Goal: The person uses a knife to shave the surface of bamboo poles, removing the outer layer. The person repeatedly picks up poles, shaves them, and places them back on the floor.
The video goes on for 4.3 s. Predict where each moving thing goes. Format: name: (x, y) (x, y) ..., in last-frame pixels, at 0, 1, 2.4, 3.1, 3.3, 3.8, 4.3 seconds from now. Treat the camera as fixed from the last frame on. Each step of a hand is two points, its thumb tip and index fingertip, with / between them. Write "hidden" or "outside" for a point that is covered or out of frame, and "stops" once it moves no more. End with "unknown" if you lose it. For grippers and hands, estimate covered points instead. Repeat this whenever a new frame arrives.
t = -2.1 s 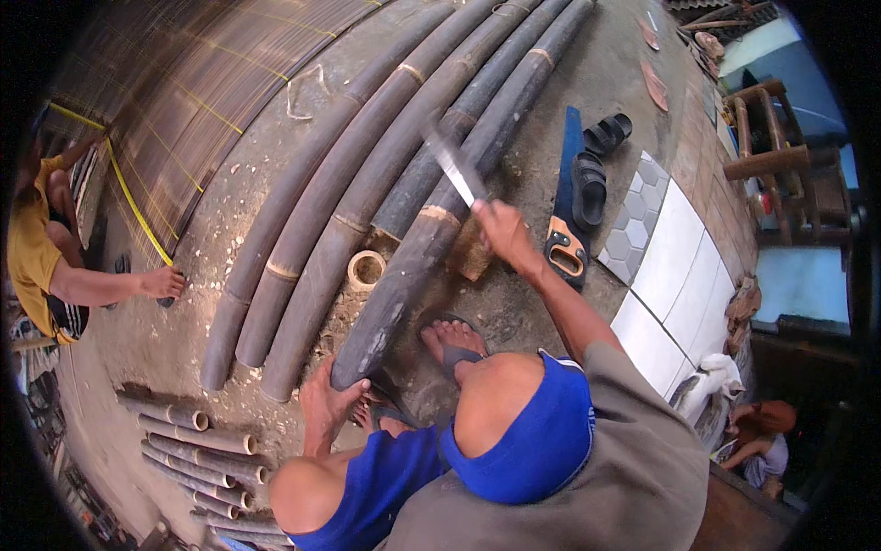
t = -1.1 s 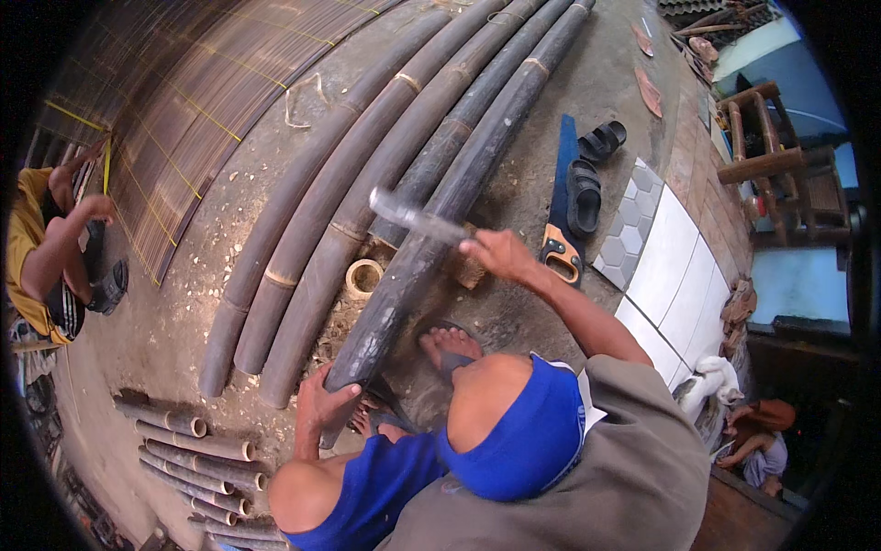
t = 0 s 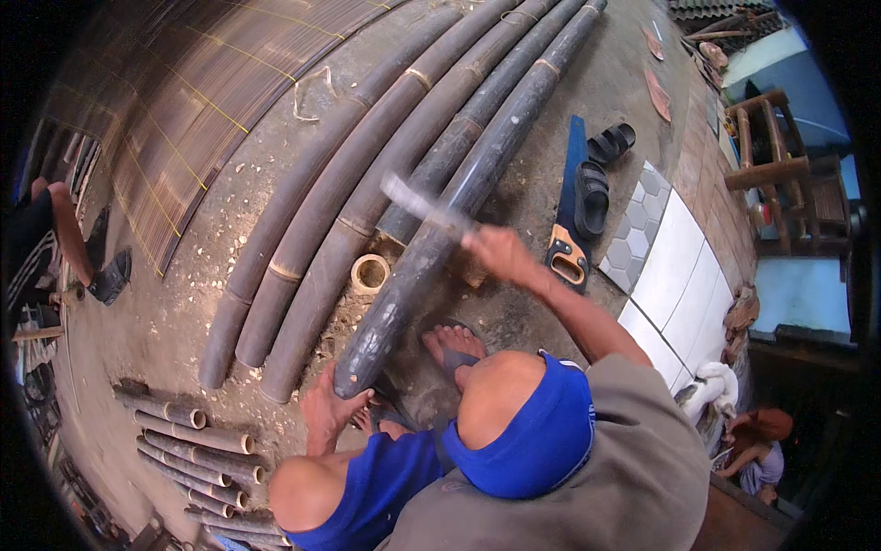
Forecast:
long steel knife: (431, 211) (431, 201) (531, 241) stops
dark speckled bamboo pole: (432, 241) (425, 238) (464, 221) (457, 241) (471, 216) (329, 303) (108, 357)
left hand: (368, 395)/(333, 365) (359, 395)/(341, 364) (369, 419)/(333, 383) (375, 382)/(331, 349) (387, 357)/(336, 323) (321, 392)/(236, 313) outside/(77, 453)
right hand: (467, 236)/(482, 245) (469, 228)/(483, 241) (483, 208)/(451, 213) (553, 150)/(492, 144) (566, 122)/(493, 91) (336, 464)/(236, 180) (365, 366)/(316, 316)

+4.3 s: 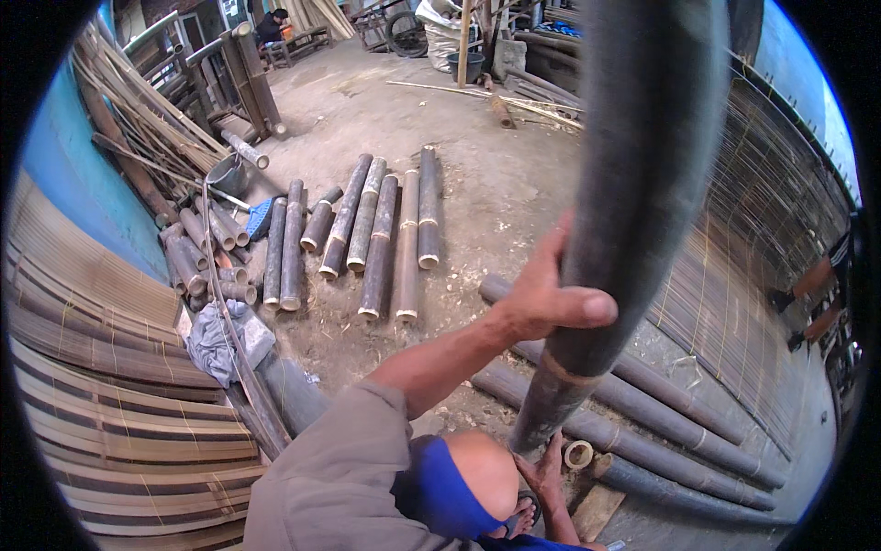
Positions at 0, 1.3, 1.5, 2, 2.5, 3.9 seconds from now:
long steel knife: outside outside outside outside outside (613, 500)
dark speckled bamboo pole: (613, 262) (403, 357) (410, 378) (493, 452) (520, 449) (541, 472)
left hand: (608, 315)/(619, 225) (419, 359)/(429, 364) (412, 362)/(420, 370) (435, 418)/(427, 418) (520, 483)/(561, 455) (524, 485)/(559, 459)
right hand: (510, 456)/(556, 418) (574, 529)/(601, 497) (570, 529)/(598, 493) (556, 518)/(598, 493) outside (563, 536)/(575, 543)

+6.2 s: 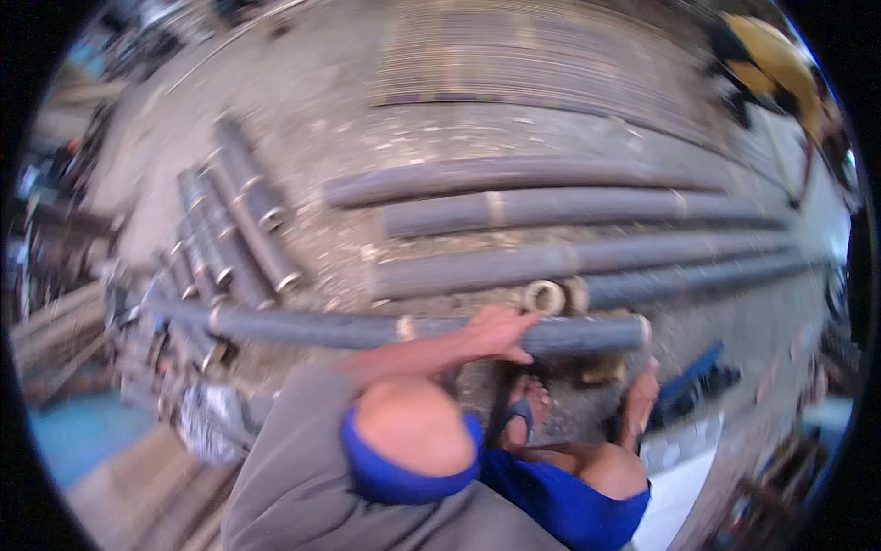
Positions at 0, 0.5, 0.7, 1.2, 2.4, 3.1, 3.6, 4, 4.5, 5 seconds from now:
long steel knife: hidden hidden (599, 318) (618, 311) (604, 313) (599, 314) (595, 315) (598, 317) (600, 320) (606, 316)
dark speckled bamboo pole: (392, 331) (515, 329) (518, 326) (525, 323) (513, 323) (515, 323) (512, 322) (516, 326) (513, 318) (508, 318)
left hand: (530, 368)/(546, 322) (520, 357)/(534, 308) (521, 351)/(532, 302) (527, 350)/(533, 305) (523, 350)/(522, 305) (514, 353)/(518, 306) (512, 354)/(520, 306) (514, 353)/(516, 309) (511, 345)/(503, 306) (511, 332)/(506, 303)
right hand: (644, 369)/(632, 370) (626, 360)/(620, 379) (615, 361)/(613, 381) (617, 356)/(618, 377) (622, 355)/(619, 373) (631, 358)/(626, 373) (623, 356)/(618, 371) (628, 359)/(623, 372) (621, 360)/(618, 372) (632, 356)/(621, 368)

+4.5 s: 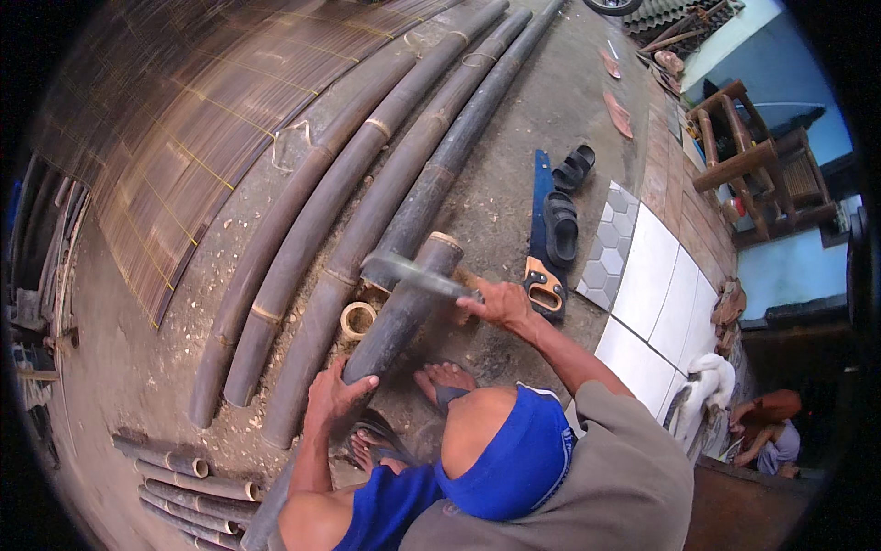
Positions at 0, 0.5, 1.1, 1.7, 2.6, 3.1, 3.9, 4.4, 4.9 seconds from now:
long steel knife: (423, 278) (422, 271) (422, 262) (411, 271) (409, 264) hidden hidden (494, 222) (463, 234)
dark speckled bamboo pole: (362, 365) (359, 369) (358, 371) (355, 377) (349, 374) (352, 379) (344, 393) (336, 409) (361, 386)
left hand: (379, 384)/(351, 363) (367, 378)/(349, 360) (374, 383)/(342, 358) (375, 389)/(338, 362) (360, 382)/(329, 368) (363, 389)/(337, 371) (348, 371)/(342, 369) (364, 382)/(336, 366) (391, 392)/(352, 361)
right hand: (469, 282)/(487, 283) (471, 271)/(485, 280) (466, 272)/(483, 282) (455, 280)/(476, 288) (454, 275)/(472, 282) (468, 260)/(478, 273) (462, 258)/(474, 271) (499, 249)/(521, 251) (396, 274)/(382, 223)

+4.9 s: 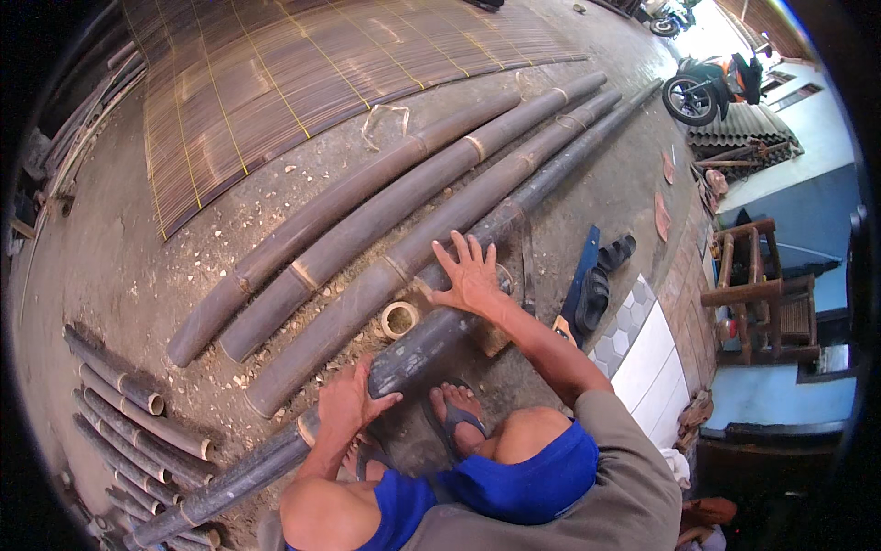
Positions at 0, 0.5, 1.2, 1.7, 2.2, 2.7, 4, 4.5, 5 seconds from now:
long steel knife: (529, 269) (529, 269) (529, 269) (529, 269) (526, 296) (534, 307) (459, 334) (454, 325) (447, 338)
dark speckled bamboo pole: (369, 386) (279, 462) (347, 396) (339, 425) (303, 440) (320, 438) (334, 432) stops
dark gray bamboo pole: (540, 186) (533, 175) (567, 187) stops
small wooden block: (491, 336) (491, 336) (486, 337) (448, 347) stops
left hand: (398, 400)/(367, 358) (403, 403)/(373, 364) (392, 402)/(366, 360) (353, 450)/(328, 404) (360, 435)/(325, 396) (441, 378)/(417, 340) (429, 396)/(397, 361) stops
right hand: (436, 290)/(443, 239) (491, 221)/(501, 191) (484, 361)/(511, 314) (482, 371)/(496, 336) (510, 332)/(520, 309) (528, 360)/(531, 358) (478, 367)/(482, 355) stops

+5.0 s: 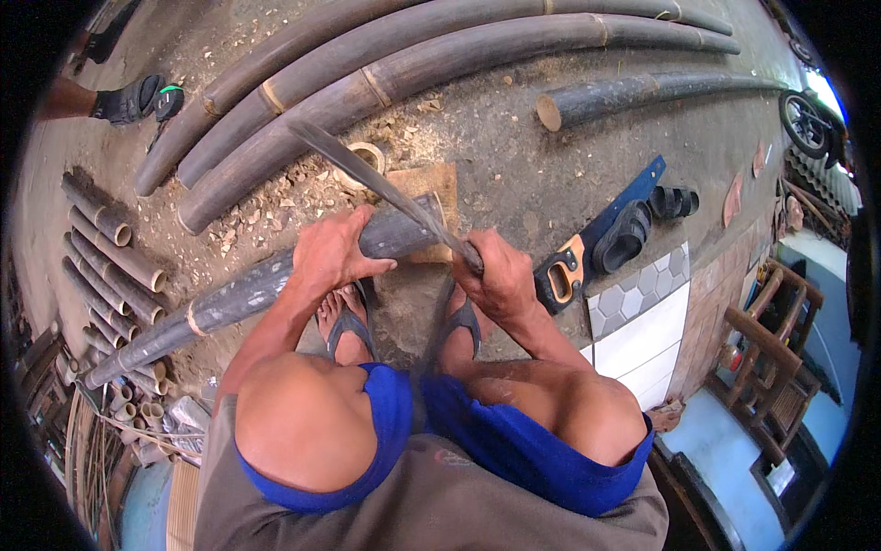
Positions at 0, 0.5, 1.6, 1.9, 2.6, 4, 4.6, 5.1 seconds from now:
long steel knife: (392, 194) (420, 184) (444, 196) (404, 189) (403, 182) (429, 189) (424, 185) (384, 203)
right hand: (454, 256)/(467, 242) (461, 255)/(474, 238) (473, 253)/(489, 247) (461, 251)/(474, 237) (458, 249)/(473, 233) (467, 250)/(480, 235) (471, 252)/(488, 243) (456, 259)/(474, 241)

